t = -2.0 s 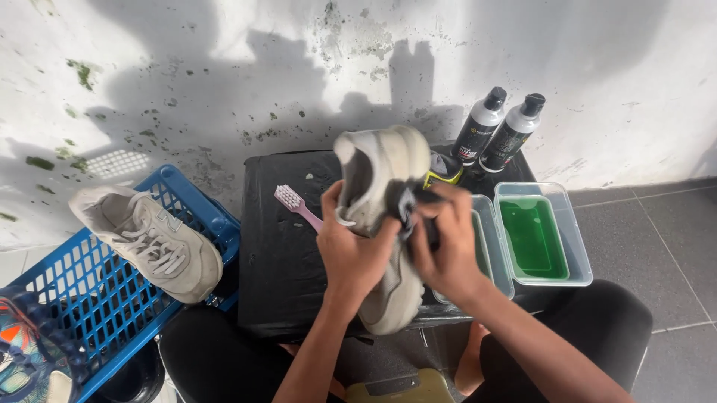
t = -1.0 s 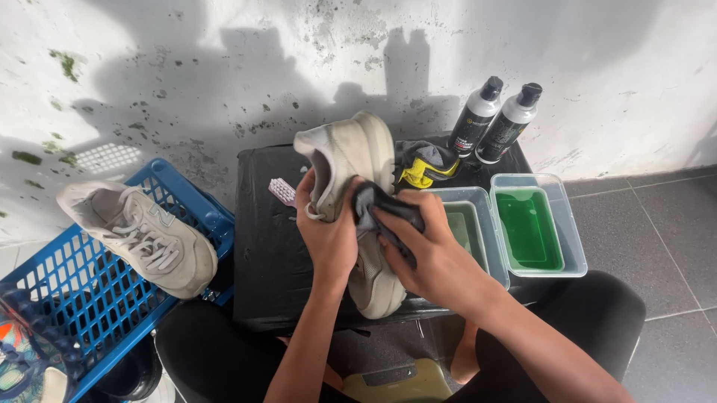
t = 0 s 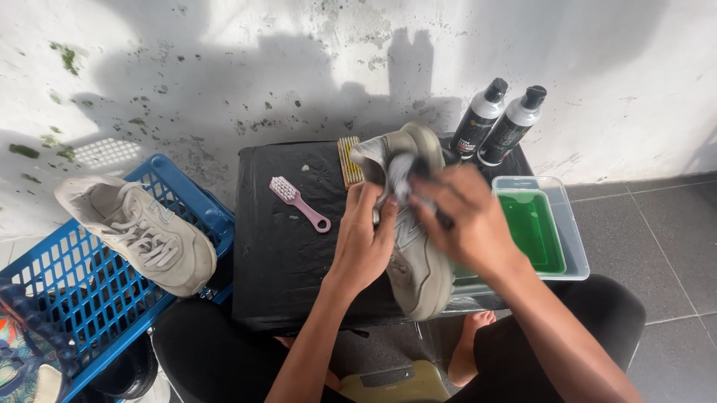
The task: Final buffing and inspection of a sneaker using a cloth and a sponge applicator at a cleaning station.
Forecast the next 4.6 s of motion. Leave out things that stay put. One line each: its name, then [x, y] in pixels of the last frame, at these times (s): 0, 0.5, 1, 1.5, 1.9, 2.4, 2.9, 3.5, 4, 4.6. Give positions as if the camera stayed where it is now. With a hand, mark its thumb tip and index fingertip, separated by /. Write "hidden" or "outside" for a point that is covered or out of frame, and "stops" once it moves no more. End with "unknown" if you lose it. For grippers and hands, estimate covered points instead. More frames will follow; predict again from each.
beige New Balance sneaker: [409, 222] [387, 226] [423, 164] [365, 170] [335, 177] [367, 189] [368, 197] [369, 186] [354, 190] [363, 192]
grey and yellow cloth: [412, 181] [420, 166] [520, 115] [456, 199] [496, 153] [427, 205] [426, 209] [451, 193] [407, 185] [428, 201]
left hand: [387, 199]/[389, 192] [364, 181]/[349, 179] [344, 194]/[334, 178] [358, 203]/[281, 200] [320, 195]/[262, 165] [395, 221]/[316, 167] [400, 226]/[305, 175] [404, 220]/[294, 173] [403, 230]/[308, 166] [425, 225]/[340, 168]
right hand: [412, 201]/[407, 186] [387, 192]/[423, 128] [467, 99]/[470, 98] [404, 182]/[423, 166] [455, 159]/[514, 112] [410, 194]/[438, 221] [412, 198]/[403, 207] [444, 174]/[436, 173] [402, 203]/[394, 169] [406, 202]/[408, 193]

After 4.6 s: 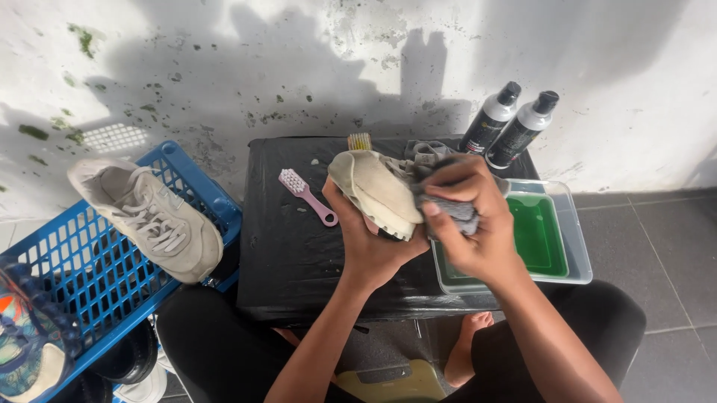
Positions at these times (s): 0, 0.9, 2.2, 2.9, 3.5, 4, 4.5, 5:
beige New Balance sneaker: [381, 190] [378, 179] [377, 192] [372, 189] [376, 188] [395, 176] [371, 196] [401, 197]
grey and yellow cloth: [448, 201] [479, 179] [506, 188] [512, 190] [525, 177] [535, 212] [430, 258] [443, 221]
left hand: [441, 226]/[360, 165] [425, 217]/[334, 176] [397, 229]/[344, 191] [383, 227]/[331, 195] [369, 228]/[328, 194] [356, 210]/[335, 181] [363, 173]/[392, 187] [407, 221]/[384, 161]
right hand: [426, 201]/[428, 193] [466, 171]/[474, 173] [484, 189]/[494, 191] [495, 192]/[500, 204] [534, 210]/[493, 146] [460, 225]/[497, 169] [428, 316]/[427, 252] [421, 230]/[428, 209]

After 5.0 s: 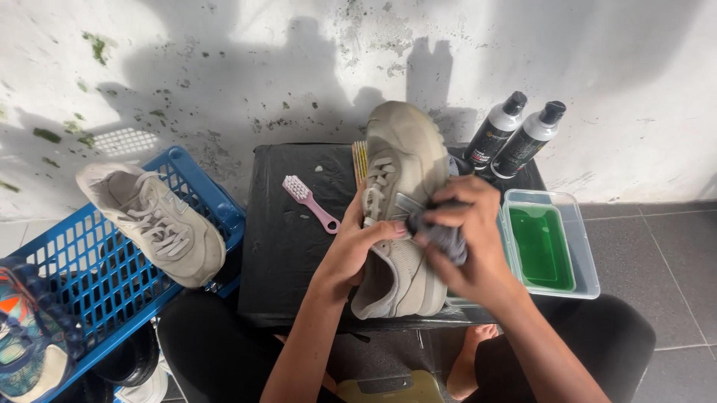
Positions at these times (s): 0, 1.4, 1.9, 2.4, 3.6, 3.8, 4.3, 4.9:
beige New Balance sneaker: [401, 207] [384, 201] [404, 216] [420, 230] [405, 247] [407, 248] [421, 253] [422, 259]
grey and yellow cloth: [441, 233] [447, 262] [465, 228] [499, 189] [489, 192] [490, 200] [487, 181] [492, 173]
left hand: [406, 231]/[385, 170] [390, 223]/[346, 150] [409, 230]/[369, 155] [425, 252]/[393, 155] [420, 283]/[404, 169] [427, 288]/[407, 170] [440, 290]/[421, 179] [432, 292]/[420, 178]
right hand: [419, 241]/[427, 220] [426, 268]/[433, 246] [441, 220]/[451, 217] [478, 173]/[488, 173] [476, 187]/[475, 184] [470, 190]/[473, 184] [463, 168]/[469, 160] [473, 154]/[475, 150]

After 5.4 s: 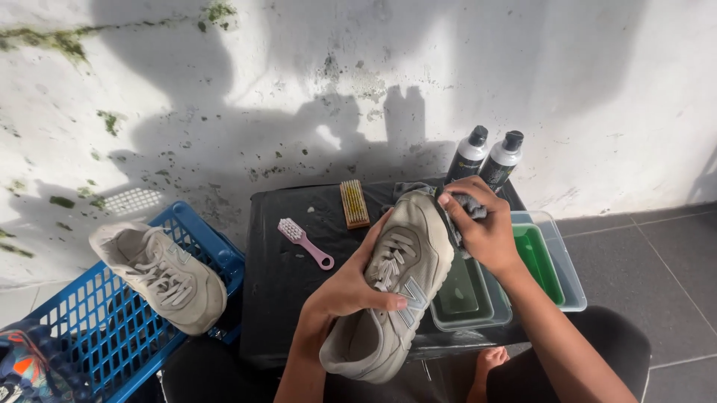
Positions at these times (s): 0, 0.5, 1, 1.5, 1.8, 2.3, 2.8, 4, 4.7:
beige New Balance sneaker: [394, 285] [413, 291] [388, 270] [402, 251] [398, 242] [405, 244] [416, 256] [402, 251] [410, 217]
grey and yellow cloth: [462, 208] [478, 201] [448, 236] [438, 215] [428, 220] [417, 289] [453, 258] [453, 194] [477, 211]
left hand: [401, 317]/[392, 216] [419, 326]/[415, 219] [396, 297]/[371, 204] [409, 233]/[370, 194] [416, 242]/[385, 205] [395, 256]/[380, 216] [426, 289]/[412, 216] [418, 273]/[397, 211] [419, 271]/[392, 209]
right hand: [444, 195]/[442, 196] [456, 190]/[457, 188] [431, 223]/[429, 218] [409, 222]/[408, 197] [447, 235]/[426, 183] [393, 305]/[400, 293] [434, 256]/[432, 251] [441, 186]/[442, 168] [488, 192]/[479, 167]

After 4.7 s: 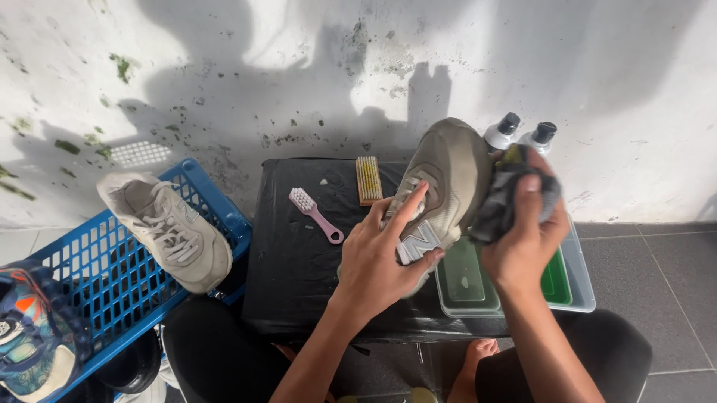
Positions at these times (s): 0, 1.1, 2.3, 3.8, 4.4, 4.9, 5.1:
beige New Balance sneaker: [439, 196] [474, 179] [344, 195] [347, 198] [363, 206] stops
grey and yellow cloth: [513, 196] [546, 205] [429, 225] [458, 205] [472, 209] [476, 199] [476, 207]
left hand: [438, 254]/[420, 185] [357, 211]/[331, 164] [378, 226]/[347, 188] [376, 228]/[344, 193] [381, 244]/[356, 200] [378, 256]/[366, 226] [380, 253]/[362, 216]
right hand: [530, 177]/[521, 150] [536, 171]/[517, 148] [409, 275]/[420, 189] [457, 198]/[479, 165] [456, 197]/[460, 193] [464, 186]/[467, 177] [450, 203]/[462, 186]

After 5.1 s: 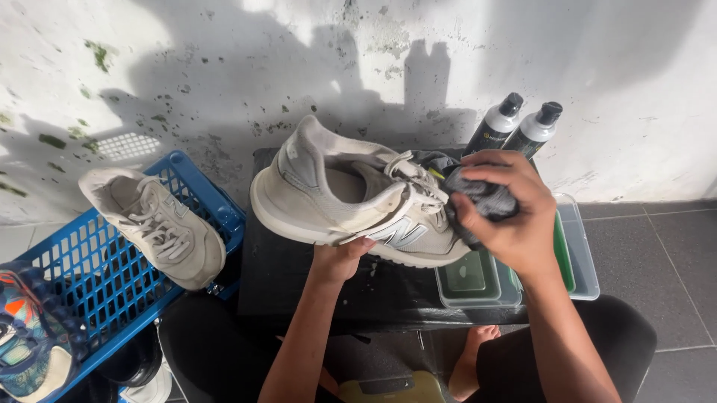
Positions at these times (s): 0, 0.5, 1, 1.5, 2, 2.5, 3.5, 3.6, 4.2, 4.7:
beige New Balance sneaker: [356, 196] [356, 193] [358, 189] [351, 188] [345, 184] [350, 187] [384, 202] [377, 202] [391, 198] [376, 195]
grey and yellow cloth: [479, 199] [466, 214] [466, 212] [463, 198] [439, 200] [445, 202] [452, 220] [444, 230] [443, 230] [425, 225]
left hand: [379, 244]/[360, 206] [392, 232]/[362, 186] [401, 224]/[353, 188] [397, 216]/[348, 185] [395, 206]/[338, 175] [406, 214]/[344, 180] [429, 230]/[381, 192] [430, 232]/[381, 193] [431, 235]/[380, 194] [415, 229]/[362, 198]
right hand: [452, 195]/[464, 176] [433, 215]/[436, 194] [443, 212]/[460, 193] [440, 194]/[462, 171] [440, 210]/[441, 160] [434, 194]/[438, 179] [435, 209]/[432, 198] [425, 219]/[422, 210] [429, 235]/[430, 227] [412, 231]/[412, 225]

